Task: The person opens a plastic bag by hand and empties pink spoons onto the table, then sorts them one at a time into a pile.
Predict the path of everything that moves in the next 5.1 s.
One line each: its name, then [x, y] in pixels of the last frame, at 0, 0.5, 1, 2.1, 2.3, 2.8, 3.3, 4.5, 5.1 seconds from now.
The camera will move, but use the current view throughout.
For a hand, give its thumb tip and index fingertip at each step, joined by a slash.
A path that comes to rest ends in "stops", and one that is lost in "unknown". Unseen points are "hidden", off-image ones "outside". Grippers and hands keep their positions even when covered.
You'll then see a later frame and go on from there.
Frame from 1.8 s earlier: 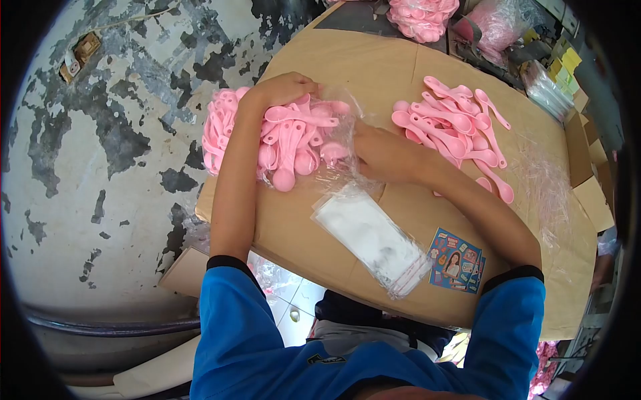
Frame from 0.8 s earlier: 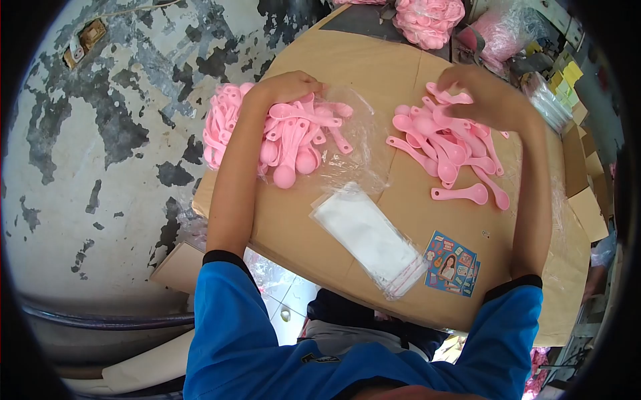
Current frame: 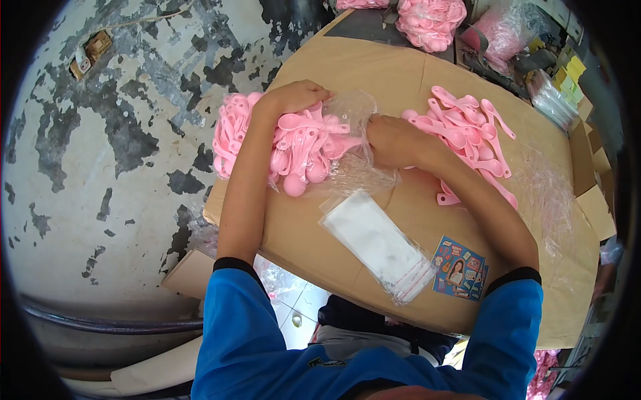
few pink spoons: [343, 145] [440, 114] hidden hidden hidden hidden hidden hidden hidden
few pink spoons: hidden hidden [339, 127] [447, 94] [448, 130] hidden hidden hidden hidden
right hand: [374, 153]/[374, 139] [442, 130]/[437, 112] [343, 141]/[334, 131] [475, 90]/[467, 85] [465, 86]/[459, 73] [355, 173]/[360, 168] [350, 177]/[353, 171] [378, 151]/[372, 139] [352, 145]/[349, 141]

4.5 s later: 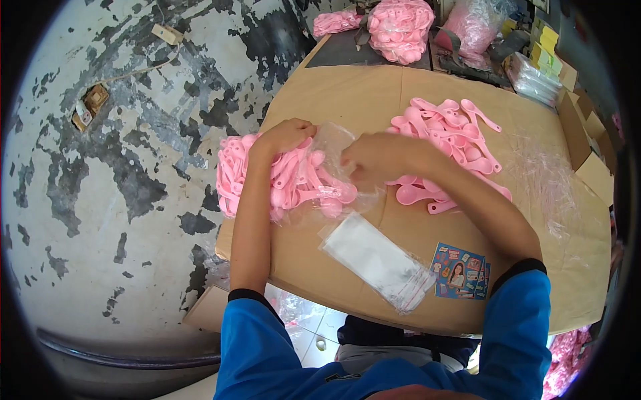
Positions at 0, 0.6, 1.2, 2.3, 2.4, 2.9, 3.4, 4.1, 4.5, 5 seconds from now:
few pink spoons: hidden hidden hidden [335, 181] [366, 169] [384, 151] hidden hidden hidden hidden
bunch of pink spoons: hidden hidden hidden hidden hidden hidden hidden [323, 161] [373, 128] [394, 112]
right hand: [362, 174]/[357, 163] [339, 172]/[336, 169] [404, 114]/[397, 102] [356, 173]/[357, 168] [378, 160]/[379, 152] [404, 146]/[383, 139] [325, 172]/[313, 154] [353, 168]/[347, 157] [401, 129]/[387, 111] [425, 117]/[413, 96]

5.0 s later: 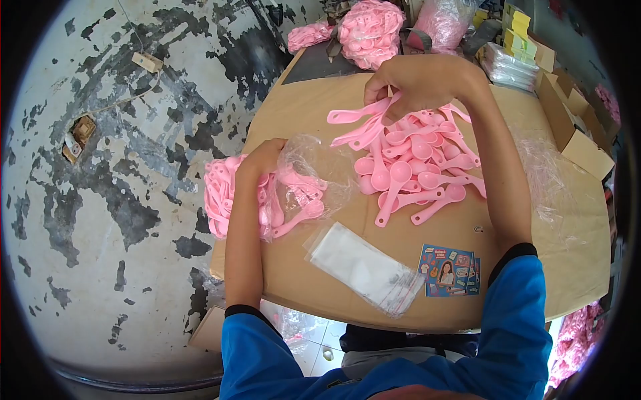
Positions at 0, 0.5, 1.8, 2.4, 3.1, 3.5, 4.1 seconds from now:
bunch of pink spoons: [363, 122] [363, 102] [374, 83] [360, 156] hidden hidden hidden
left hand: [294, 157]/[296, 147] [292, 157]/[296, 145] [291, 155]/[294, 146] [292, 154]/[293, 149] [299, 151]/[293, 160] [296, 155]/[297, 155] [297, 157]/[295, 155]
right hand: [393, 123]/[380, 104] [399, 106]/[383, 92] [397, 93]/[379, 83] [366, 133]/[361, 128] [312, 206]/[318, 199] [325, 195]/[328, 183] [338, 194]/[335, 190]

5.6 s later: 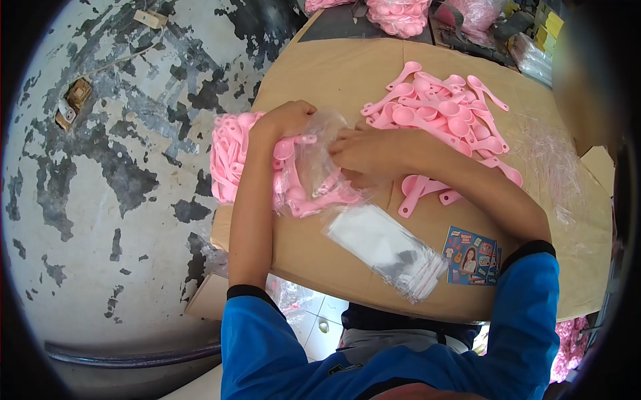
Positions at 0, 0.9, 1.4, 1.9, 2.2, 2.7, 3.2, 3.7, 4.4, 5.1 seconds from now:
clear plastic bag of pink spoons: [283, 162] [281, 160] [277, 156] [281, 156] [279, 155] [295, 151] [311, 152] [314, 131] [318, 134] [321, 135]
pile of pink spoons: [441, 118] [441, 118] [441, 118] [440, 116] [465, 111] [484, 108] [470, 112] stops
bunch of pink spoons: [335, 188] [389, 97] [390, 98] hidden hidden hidden hidden hidden hidden hidden
left hand: [310, 120]/[314, 117] [311, 125]/[310, 118] [319, 97]/[310, 104] [242, 108]/[224, 113] [231, 118]/[236, 137] [201, 79]/[216, 87] [240, 78]/[255, 83] [271, 95]/[272, 91] [271, 92]/[271, 91] [274, 88]/[274, 90]
right hand: [352, 168]/[348, 164] [414, 76]/[406, 73] [351, 176]/[344, 163] [399, 173]/[385, 165] [436, 173]/[427, 163] [459, 156]/[456, 153] [415, 177]/[394, 162] [376, 147]/[365, 136] [484, 74]/[478, 64] [388, 143]/[368, 135]

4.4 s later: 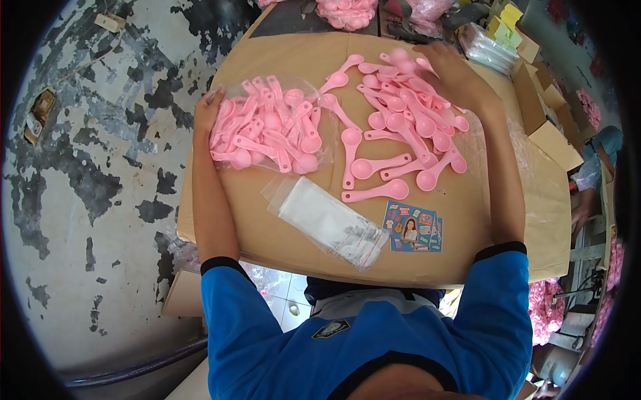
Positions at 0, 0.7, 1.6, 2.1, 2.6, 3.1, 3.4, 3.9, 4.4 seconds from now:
few pink spoons: hidden [304, 134] [390, 101] hidden hidden hidden hidden hidden hidden
few pink spoons: hidden hidden hidden [314, 119] [347, 105] [331, 128] [359, 109] [417, 116] hidden
right hand: [416, 66]/[411, 56] [327, 132]/[308, 126] [392, 112]/[372, 91] [327, 119]/[311, 110] [376, 112]/[365, 95] [358, 127]/[344, 114] [386, 103]/[369, 89] [338, 150]/[320, 132] [402, 101]/[384, 77]

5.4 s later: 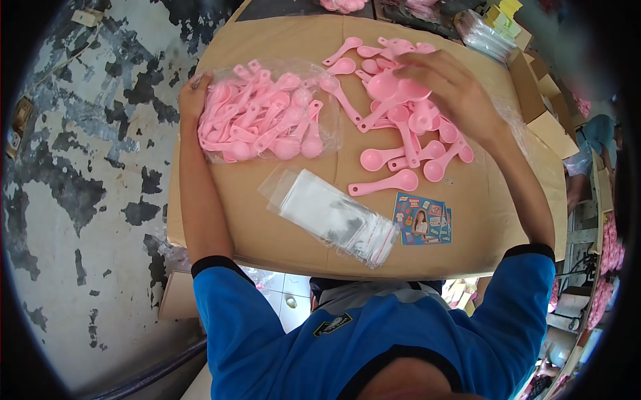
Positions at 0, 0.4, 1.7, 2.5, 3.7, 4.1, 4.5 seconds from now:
few pink spoons: hidden hidden hidden hidden [350, 99] [318, 138] [345, 124]
right hand: [429, 93]/[402, 71] [376, 114]/[352, 104] [336, 129]/[316, 121] [370, 122]/[336, 108] [386, 114]/[371, 86] [330, 144]/[324, 137] [374, 131]/[366, 120]

